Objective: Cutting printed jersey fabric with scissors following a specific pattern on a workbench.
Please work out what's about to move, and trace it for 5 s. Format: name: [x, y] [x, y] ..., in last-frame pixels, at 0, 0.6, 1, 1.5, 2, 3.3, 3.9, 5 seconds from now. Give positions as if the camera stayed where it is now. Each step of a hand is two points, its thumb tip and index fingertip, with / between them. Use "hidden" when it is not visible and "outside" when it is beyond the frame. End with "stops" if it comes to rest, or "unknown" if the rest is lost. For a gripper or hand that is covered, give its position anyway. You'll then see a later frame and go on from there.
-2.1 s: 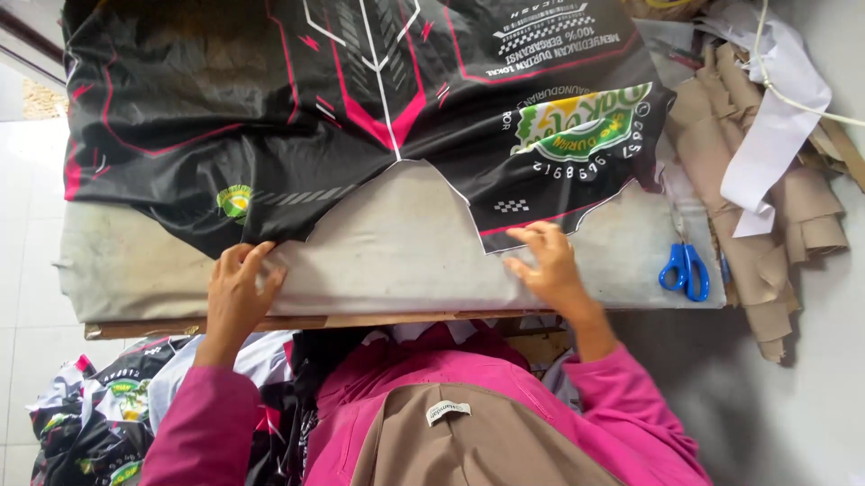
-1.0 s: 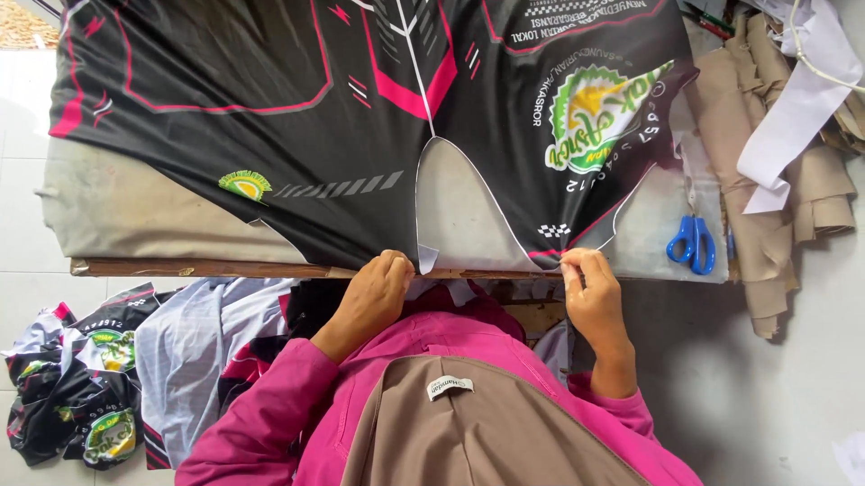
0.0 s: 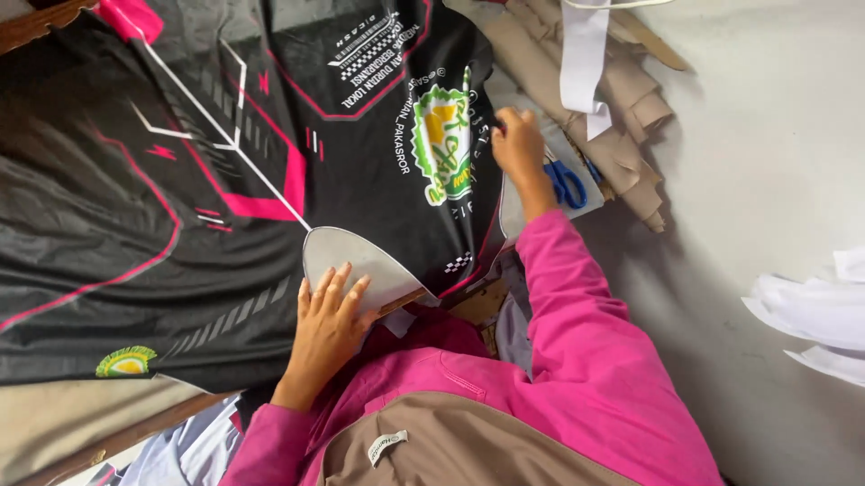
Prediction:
black and pink printed jersey fabric: [235, 147] [242, 141] [247, 143] [248, 142] [234, 148] [236, 186] [276, 183] [256, 181]
blue-handled scissors: [554, 166] [556, 173] [567, 191] [547, 117] [610, 153] [518, 205] [299, 65] [320, 50]
left hand: [371, 312]/[364, 280] [397, 299]/[394, 271] [475, 280]/[488, 256] [468, 273]/[472, 268] [470, 303]/[472, 295] [168, 323]/[165, 343] [16, 158]/[20, 167] [12, 262]/outside
right hand: [500, 126]/[502, 118] [558, 195]/[574, 184] [575, 218]/[583, 212] [542, 144]/[560, 134] [588, 186]/[608, 174] [515, 235]/[525, 226] [312, 96]/[321, 80] [317, 80]/[327, 78]

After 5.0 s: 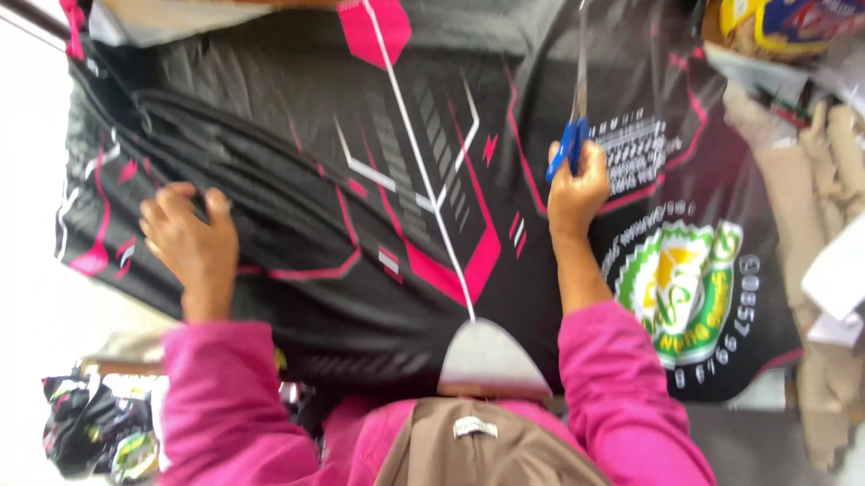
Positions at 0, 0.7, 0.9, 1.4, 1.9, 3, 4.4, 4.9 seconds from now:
blue-handled scissors: [578, 119] [516, 383] [509, 415] [483, 398] [480, 395] [476, 378] [463, 363] [458, 354]
left hand: [210, 194]/[186, 191] [294, 271]/[266, 253] [432, 280]/[419, 245] [433, 305]/[422, 272] [430, 304]/[422, 271] [427, 306]/[420, 275] [439, 318]/[421, 279] [437, 321]/[420, 280]
right hand: [557, 147]/[568, 150] [513, 422]/[507, 419] [519, 455]/[508, 454] [489, 426]/[480, 439] [482, 421]/[477, 435] [479, 396]/[475, 413] [466, 380]/[463, 397] [460, 371]/[460, 389]

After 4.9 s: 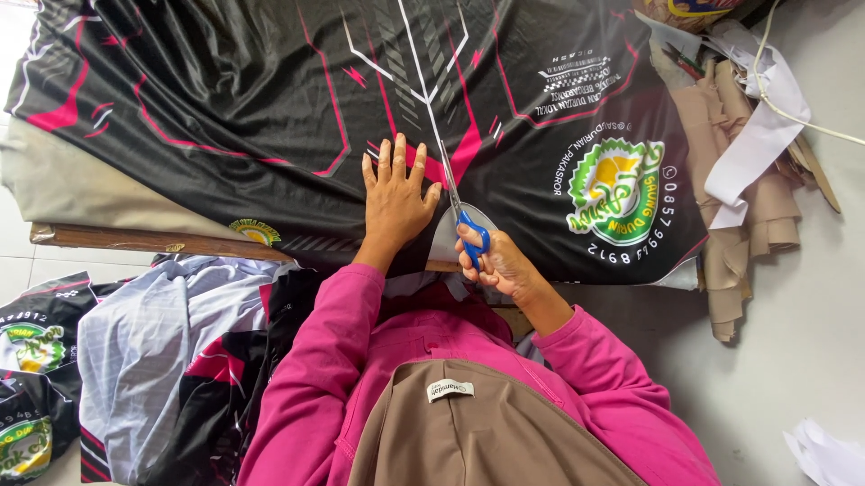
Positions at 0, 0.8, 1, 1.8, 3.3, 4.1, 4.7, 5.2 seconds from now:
blue-handled scissors: [458, 209] [452, 189] [452, 188] [451, 178] [442, 149] [437, 132] [437, 123] [432, 104]
left hand: [437, 186]/[423, 147] [437, 187]/[422, 149] [435, 184]/[421, 146] [422, 141]/[411, 107] [423, 142]/[413, 108] [420, 138]/[412, 105] [412, 96]/[399, 59] [413, 96]/[399, 59]
right hand: [461, 221]/[457, 246] [451, 198]/[450, 225] [449, 199]/[450, 225] [449, 184]/[447, 214] [435, 156]/[437, 183] [431, 141]/[434, 167] [430, 132]/[434, 158] [426, 110]/[428, 144]

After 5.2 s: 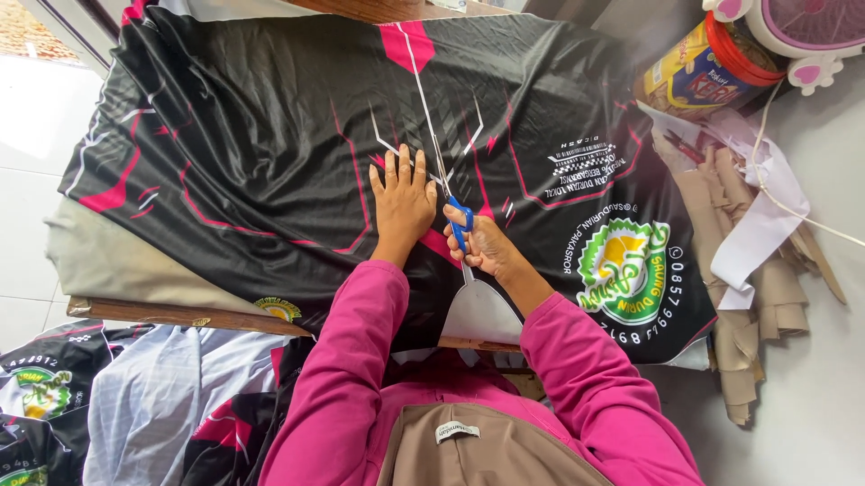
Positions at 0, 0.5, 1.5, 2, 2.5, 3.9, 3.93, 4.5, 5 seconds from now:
blue-handled scissors: [450, 197] [447, 191] [445, 170] [445, 168] [441, 147] [433, 124] [433, 124] [431, 109] [463, 158]
right hand: [445, 204]/[446, 231] [441, 198]/[442, 224] [438, 175]/[439, 204] [436, 174]/[440, 198] [433, 152]/[436, 181] [426, 127]/[430, 157] [425, 128]/[430, 157] [425, 111]/[429, 144] [453, 177]/[461, 191]

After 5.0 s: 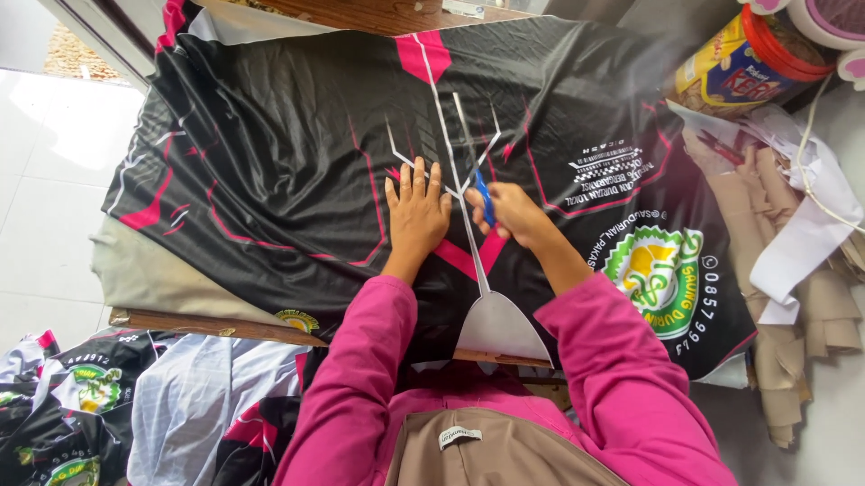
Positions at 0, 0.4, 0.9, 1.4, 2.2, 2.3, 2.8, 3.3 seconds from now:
black and pink printed jersey fabric: [451, 189] [459, 196] [451, 231] [470, 260] [462, 260] stops
blue-handled scissors: [476, 171] [594, 268] [677, 306] [770, 353] [520, 254] [517, 251] [512, 239] [510, 242]
left hand: [446, 198]/[436, 166] [424, 313]/[418, 288] [455, 356]/[446, 349] [492, 287]/[494, 285] [418, 207]/[385, 181] [440, 199]/[411, 166] [464, 204]/[438, 171] [463, 205]/[437, 173]
right hand: [465, 191]/[475, 205] [583, 298]/[600, 290] [666, 338]/[683, 329] [714, 367]/[724, 365] [523, 266]/[522, 289] [521, 262]/[520, 285] [512, 250]/[514, 270] [509, 252]/[514, 271]

